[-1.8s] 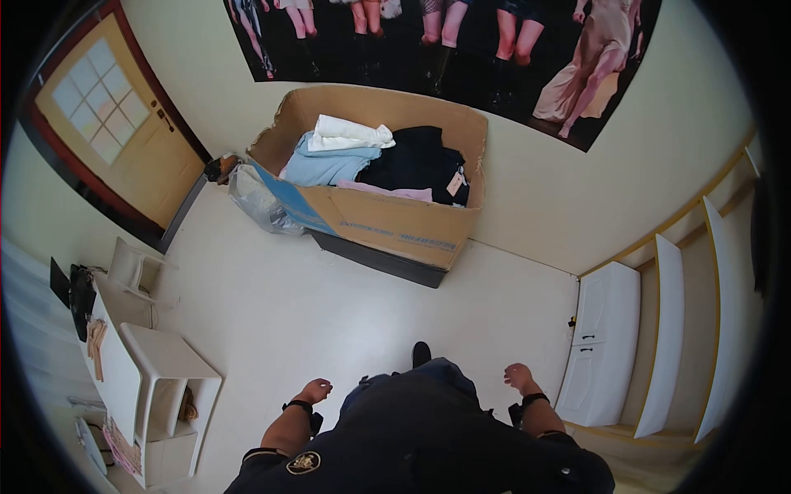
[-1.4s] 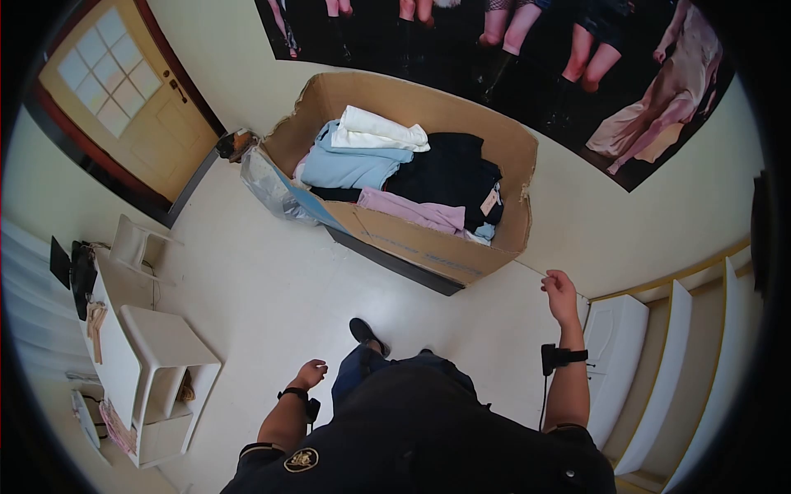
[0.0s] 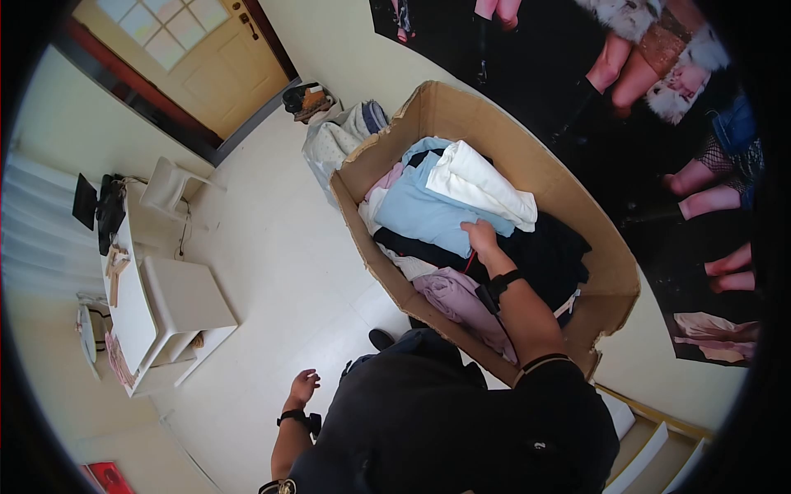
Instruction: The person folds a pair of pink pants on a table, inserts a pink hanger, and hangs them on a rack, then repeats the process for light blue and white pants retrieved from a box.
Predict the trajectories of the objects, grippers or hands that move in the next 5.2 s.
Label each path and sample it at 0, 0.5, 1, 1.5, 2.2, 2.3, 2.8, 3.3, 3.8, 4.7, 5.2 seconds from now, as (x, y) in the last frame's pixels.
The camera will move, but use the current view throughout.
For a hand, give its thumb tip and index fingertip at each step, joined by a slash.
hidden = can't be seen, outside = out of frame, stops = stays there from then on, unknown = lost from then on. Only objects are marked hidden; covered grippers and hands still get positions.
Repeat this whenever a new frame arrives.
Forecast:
light blue pants: (426, 217) (230, 223) (170, 389) (163, 403) (147, 389) (144, 390) (130, 389) (123, 361) (112, 304) (117, 328) (130, 328)
left hand: (316, 376)/(315, 371) (236, 329)/(254, 287) (158, 389)/(159, 369) (149, 423)/(148, 408) (108, 394)/(112, 386) (108, 396)/(112, 391) (99, 395)/(100, 386) (100, 369)/(103, 359) (121, 331)/(127, 326) (113, 361)/(117, 350) (133, 353)/(137, 351)
right hand: (461, 226)/(464, 228) (282, 316)/(282, 317) (189, 398)/(174, 388) (160, 363)/(159, 359) (157, 358)/(165, 350) (153, 357)/(160, 346) (151, 371)/(159, 376) (138, 338)/(144, 338) (106, 290)/(109, 284) (117, 360)/(119, 351) (130, 362)/(134, 355)

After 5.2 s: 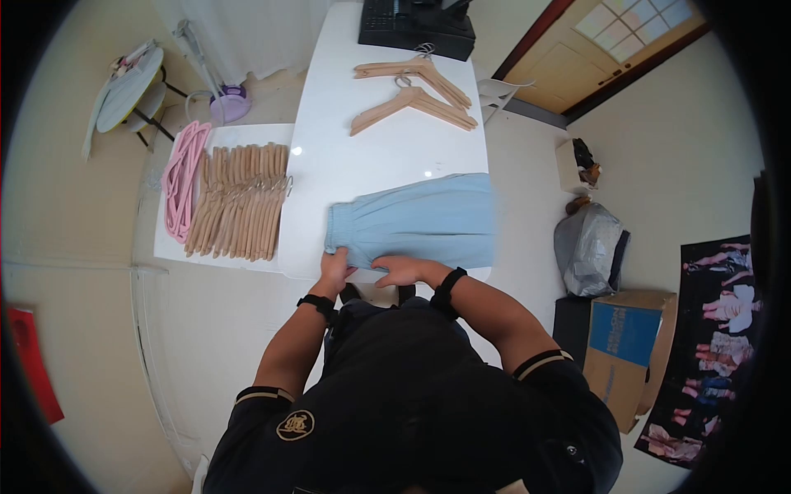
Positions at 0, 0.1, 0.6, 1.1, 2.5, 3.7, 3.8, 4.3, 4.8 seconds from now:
light blue pants: (418, 222) (415, 221) (422, 231) (422, 228) (407, 200) (392, 218) stops
left hand: (347, 248)/(342, 242) (334, 247)/(333, 238) (317, 244)/(324, 235) (303, 236)/(308, 223) (256, 238)/(262, 225) (325, 276)/(301, 257) unknown
right hand: (378, 284)/(373, 266) (389, 274)/(385, 258) (494, 268)/(480, 274) (501, 253)/(492, 249) (533, 235)/(536, 228) (461, 252)/(460, 225) (461, 254)/(459, 227) (453, 248)/(454, 228) (291, 276)/(287, 265)

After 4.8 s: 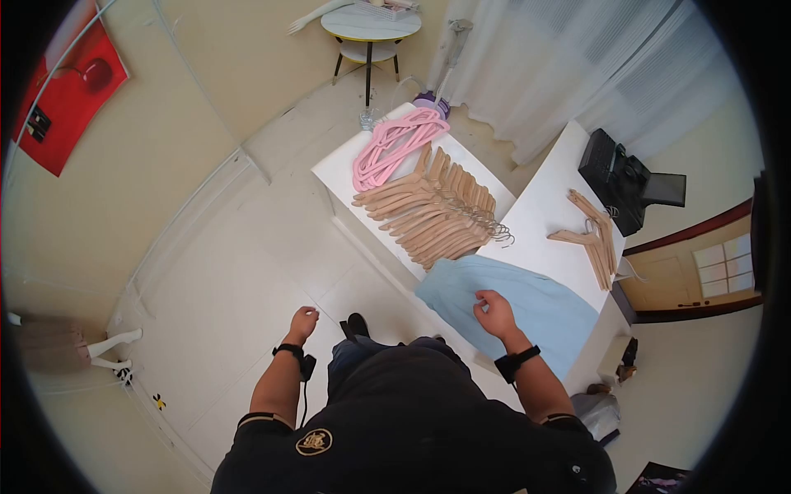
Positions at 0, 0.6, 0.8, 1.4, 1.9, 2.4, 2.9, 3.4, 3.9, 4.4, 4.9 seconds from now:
pink hanger: hidden hidden hidden (400, 149) (393, 136) (349, 179) (407, 330) (499, 427) (560, 347) (561, 331) (561, 329)
left hand: (316, 313)/(314, 310) (312, 239)/(310, 236) (330, 206)/(327, 205) (357, 173)/(354, 176) (350, 162)/(350, 160) (281, 226)/(288, 219) (335, 335)/(343, 336) (463, 447)/(461, 450) (520, 381)/(522, 379) (542, 364)/(547, 346) (562, 330)/(568, 314)
right hand: (478, 307)/(479, 296) (457, 148)/(458, 147) (452, 133)/(455, 134) (437, 136)/(443, 137) (436, 125)/(442, 127) (423, 158)/(426, 158) (481, 323)/(479, 341) (514, 425)/(518, 417) (538, 375)/(547, 360) (558, 345)/(559, 338) (560, 357)/(561, 346)

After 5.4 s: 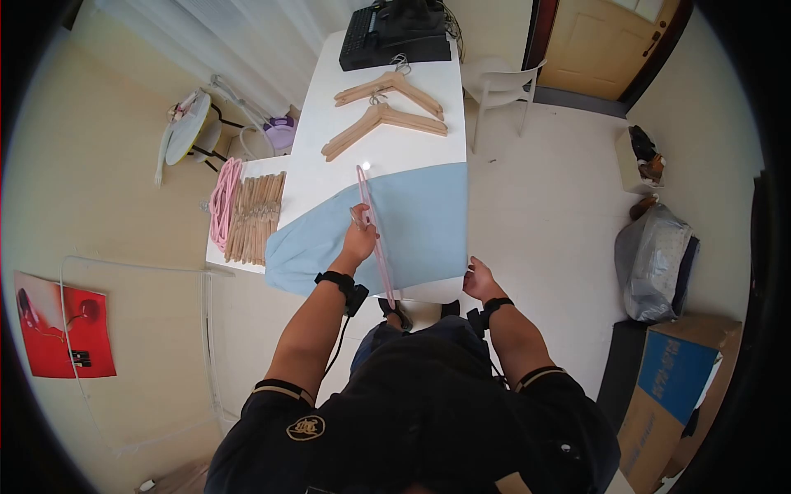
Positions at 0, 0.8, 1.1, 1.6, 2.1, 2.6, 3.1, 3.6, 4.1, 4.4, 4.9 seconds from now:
light blue pants: (393, 228) (391, 226) (333, 239) (331, 242) (315, 245) (314, 254) (322, 262) (267, 261) (306, 273) (265, 286) (315, 361)
pink hanger: (373, 232) (371, 237) (369, 240) (382, 235) (378, 238) (398, 223) (396, 219) (374, 228) (356, 226) (295, 230) (260, 353)
left hand: (369, 228)/(367, 208) (365, 243)/(363, 225) (366, 239)/(362, 219) (373, 244)/(360, 229) (363, 252)/(363, 252) (258, 291)/(265, 277) (282, 290)/(287, 288) (186, 273)/(187, 268) (280, 315)/(279, 313) (300, 319)/(294, 317) (331, 346)/(325, 329)
right hand: (471, 257)/(463, 263) (502, 204)/(504, 196) (387, 270)/(385, 257) (379, 268)/(381, 262) (390, 236)/(406, 213) (407, 221)/(414, 204) (397, 217)/(399, 204) (371, 210)/(376, 212) (357, 213)/(356, 216) (297, 225)/(298, 223) (283, 348)/(272, 339)

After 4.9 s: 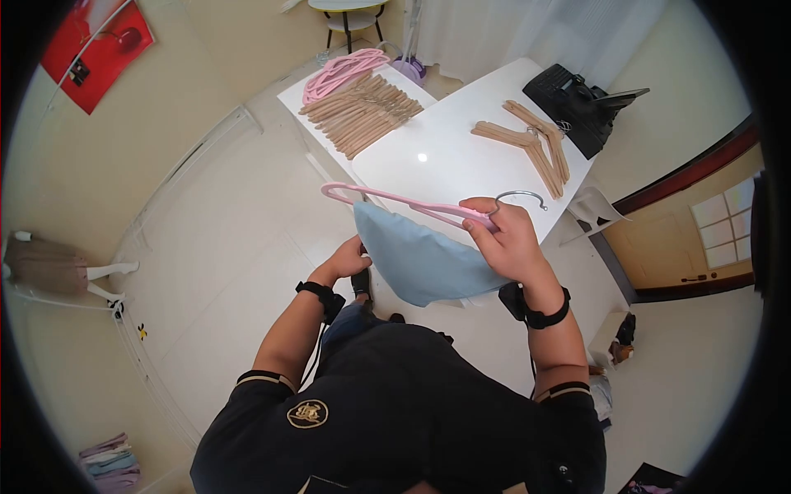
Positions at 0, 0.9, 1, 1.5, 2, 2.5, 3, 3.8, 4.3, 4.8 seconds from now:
light blue pants: (420, 259) (166, 406) (156, 414) (133, 419) (103, 408) (88, 422) hidden hidden (94, 441) (94, 441)
pink hanger: (426, 209) (152, 369) (148, 394) (124, 412) (96, 405) (76, 419) hidden hidden hidden hidden
left hand: (377, 259)/(381, 241) (176, 376)/(179, 366) (146, 403)/(151, 390) (152, 440)/(145, 430) (105, 413)/(101, 413) (83, 420)/(80, 420) unknown
right hand: (472, 224)/(466, 209) (154, 361)/(159, 348) (138, 381)/(141, 367) (97, 404)/(101, 399) (99, 406)/(97, 402) (79, 423)/(78, 421) unknown

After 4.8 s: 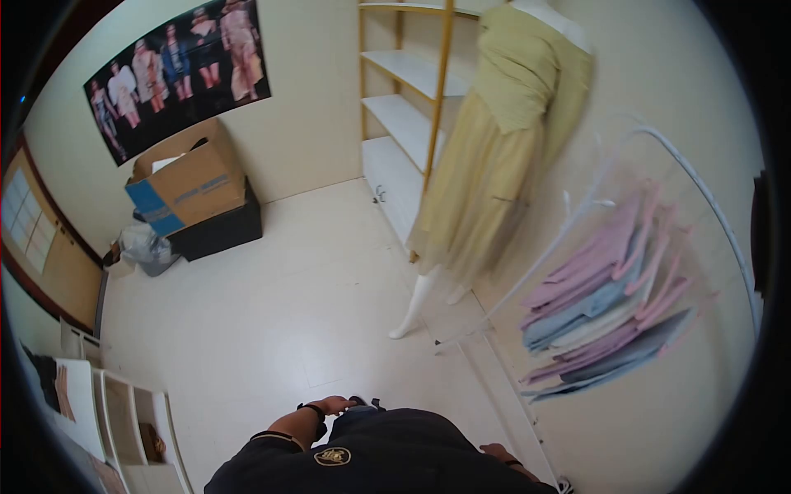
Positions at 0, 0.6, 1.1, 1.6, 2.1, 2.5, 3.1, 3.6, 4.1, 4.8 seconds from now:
white pants: hidden (166, 165) (166, 165) (166, 165) (166, 165) (166, 165) (166, 165) (163, 168) (163, 168) (113, 169)
left hand: (358, 403)/(351, 405) (280, 390)/(284, 397) (243, 344)/(247, 351) (233, 329)/(238, 337) (181, 269)/(183, 272) (178, 275)/(182, 281) (145, 256)/(148, 260) (145, 260)/(148, 265) (131, 182)/(131, 183) (105, 166)/(109, 174)
right hand: (483, 456)/(482, 452) (400, 330)/(402, 334) (340, 253)/(342, 257) (304, 236)/(309, 240) (254, 211)/(258, 214) (231, 196)/(235, 198) (152, 169)/(152, 172) (169, 163)/(171, 158) (169, 158)/(166, 158) (113, 166)/(109, 160)

